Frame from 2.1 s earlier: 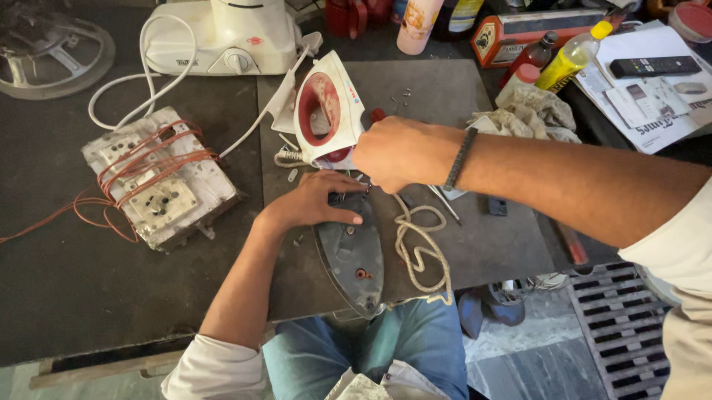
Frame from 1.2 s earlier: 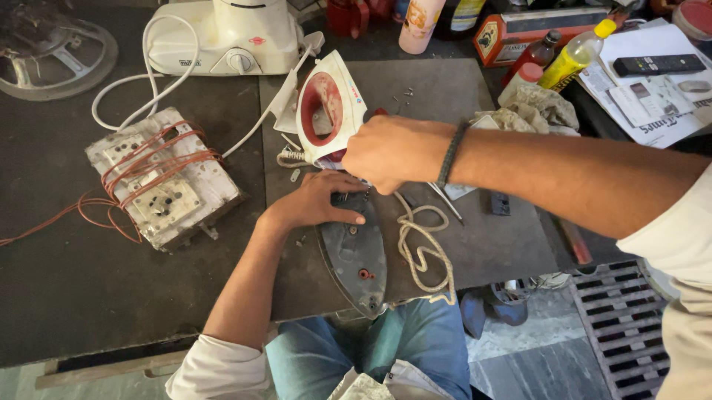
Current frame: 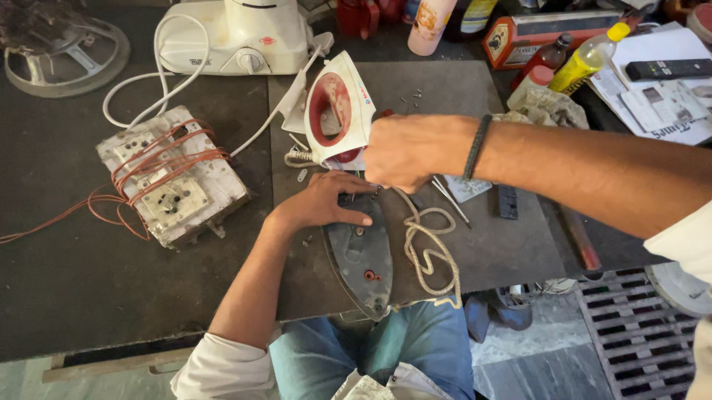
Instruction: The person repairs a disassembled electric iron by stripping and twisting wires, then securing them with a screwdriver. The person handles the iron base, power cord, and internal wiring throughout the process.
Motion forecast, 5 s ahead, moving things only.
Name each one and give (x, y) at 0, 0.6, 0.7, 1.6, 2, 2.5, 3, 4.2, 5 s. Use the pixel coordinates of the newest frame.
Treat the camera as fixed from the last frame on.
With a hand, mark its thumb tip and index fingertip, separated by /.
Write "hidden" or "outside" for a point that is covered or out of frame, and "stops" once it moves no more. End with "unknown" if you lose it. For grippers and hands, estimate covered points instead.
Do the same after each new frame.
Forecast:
grey iron base plate: (359, 252) (358, 253) (359, 253) (359, 252) (351, 251) (353, 252) (356, 249) (370, 246) (377, 244)
green-handled screwdriver: hidden hidden hidden hidden hidden hidden (399, 164) (368, 176) (369, 179)
left hand: (366, 227)/(372, 191) (365, 227)/(369, 191) (366, 228)/(371, 192) (366, 227)/(368, 192) (367, 224)/(370, 191) (363, 231)/(376, 186) (343, 250)/(369, 193) (362, 248)/(370, 188) (388, 300)/(368, 218)
right hand: (405, 179)/(407, 170) (399, 181)/(393, 173) (401, 172)/(402, 166) (400, 183)/(401, 174) (399, 179)/(397, 166) (413, 146)/(422, 144) (405, 172)/(409, 162) (376, 185)/(372, 173) (375, 190)/(375, 176)

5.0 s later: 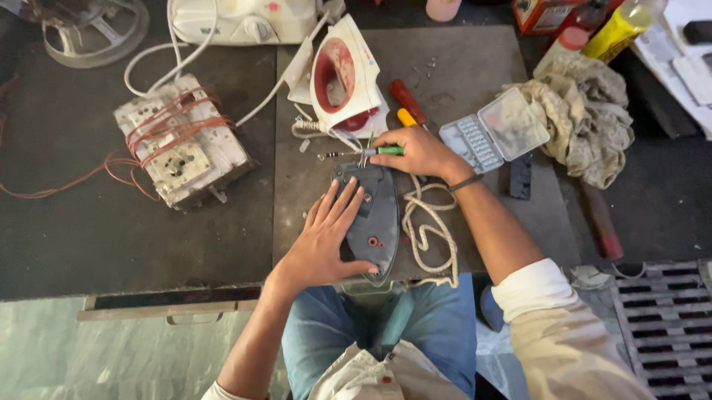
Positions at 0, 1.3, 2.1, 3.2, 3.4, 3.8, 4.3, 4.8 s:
left hand: (376, 274)/(359, 189) (320, 163)/(328, 150) (292, 225)/(311, 204) (369, 279)/(375, 265) (370, 279)/(376, 264) (370, 280)/(374, 263) (370, 281)/(371, 271) (369, 280)/(372, 270)

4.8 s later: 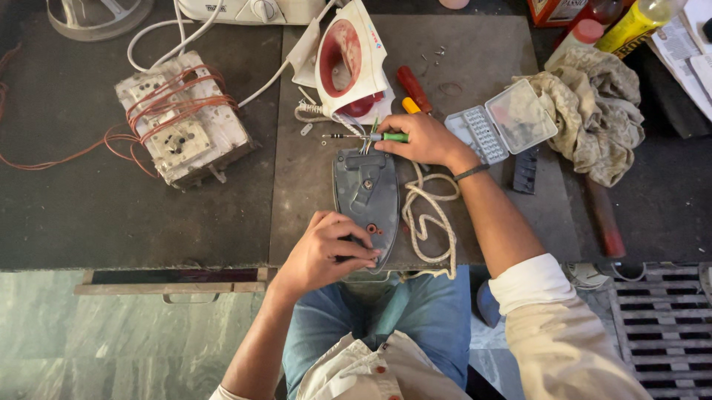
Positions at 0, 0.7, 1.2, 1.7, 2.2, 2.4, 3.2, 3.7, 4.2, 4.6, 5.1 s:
green-handled screwdriver: (372, 137) (371, 138) (371, 139) (370, 138) (370, 139) (370, 140) (370, 138) (370, 139) (383, 119) (393, 125) (399, 155)
right hand: (378, 149)/(382, 135) (378, 151)/(380, 137) (377, 151)/(379, 137) (376, 151)/(380, 137) (376, 151)/(379, 137) (377, 151)/(379, 137) (377, 151)/(381, 137) (377, 151)/(381, 137) (389, 134)/(387, 119) (402, 139)/(399, 125) (409, 169)/(404, 157)

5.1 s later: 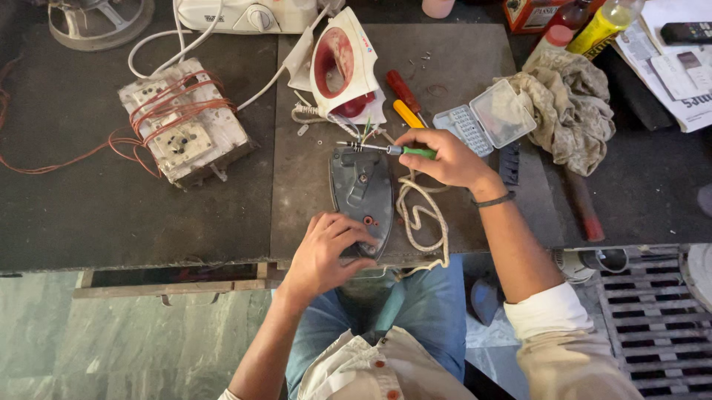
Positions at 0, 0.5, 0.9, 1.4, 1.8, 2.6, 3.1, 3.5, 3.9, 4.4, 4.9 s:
green-handled screwdriver: (392, 150) (402, 168) (416, 168) (433, 130) (430, 156) (406, 212) (405, 212) (405, 221) (402, 224) stops
right hand: (401, 162)/(396, 152) (415, 176)/(420, 162) (430, 173)/(435, 160) (447, 135)/(450, 130) (453, 141)/(450, 142) (413, 208)/(412, 206) (407, 209)/(408, 206) (404, 219)/(406, 214) (400, 223)/(405, 217) (399, 230)/(404, 224) (394, 234)/(402, 225)

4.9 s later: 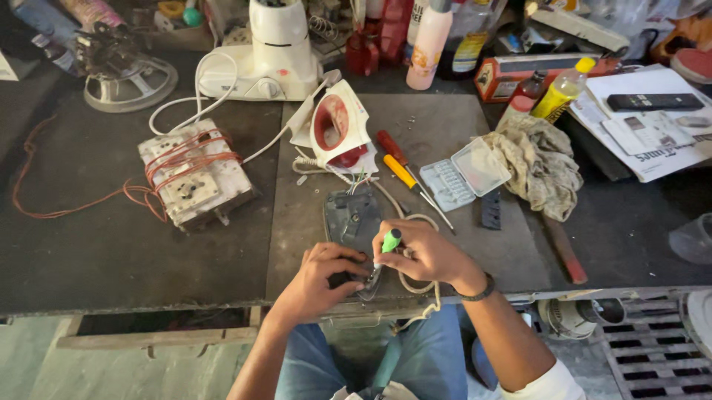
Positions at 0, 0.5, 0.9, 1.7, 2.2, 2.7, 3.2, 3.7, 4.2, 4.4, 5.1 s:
green-handled screwdriver: (382, 258) (378, 258) (378, 253) (376, 248) stops
left hand: (360, 289)/(365, 274) (355, 275)/(360, 258) (375, 266)/(369, 231) (374, 252)/(386, 239) (377, 255)/(383, 231) (379, 257)/(387, 244) (380, 254)/(388, 243) (385, 261)/(389, 236) (378, 255)/(388, 237) (384, 262)/(387, 234) (385, 264)/(386, 235)
right hand: (375, 262)/(383, 255) (369, 272)/(379, 256) (366, 267)/(378, 247) (372, 262)/(383, 243) (373, 267)/(362, 235) (373, 276)/(368, 243) (369, 267)/(372, 242) (372, 268)/(367, 246) (369, 264)/(366, 242) (368, 260)/(377, 241) (365, 268)/(379, 246)

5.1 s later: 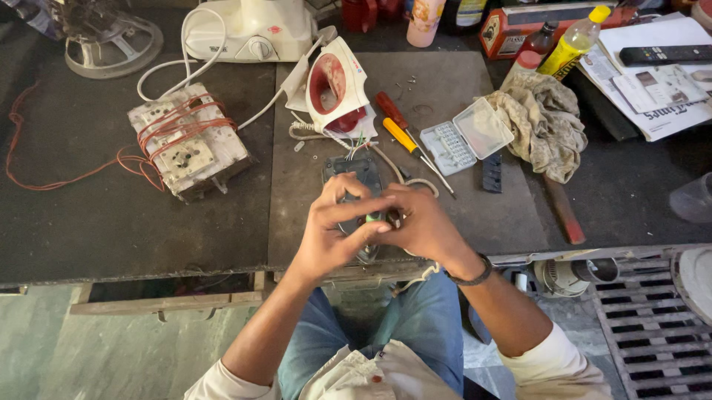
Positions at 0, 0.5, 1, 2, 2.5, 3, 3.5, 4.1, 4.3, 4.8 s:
right hand: (366, 237)/(380, 216) (371, 234)/(373, 216) (376, 233)/(368, 217) (375, 240)/(375, 228) (374, 240)/(361, 221) (368, 238)/(368, 215) (378, 225)/(366, 218) (372, 228)/(372, 202) (379, 238)/(369, 220) (370, 238)/(372, 214)

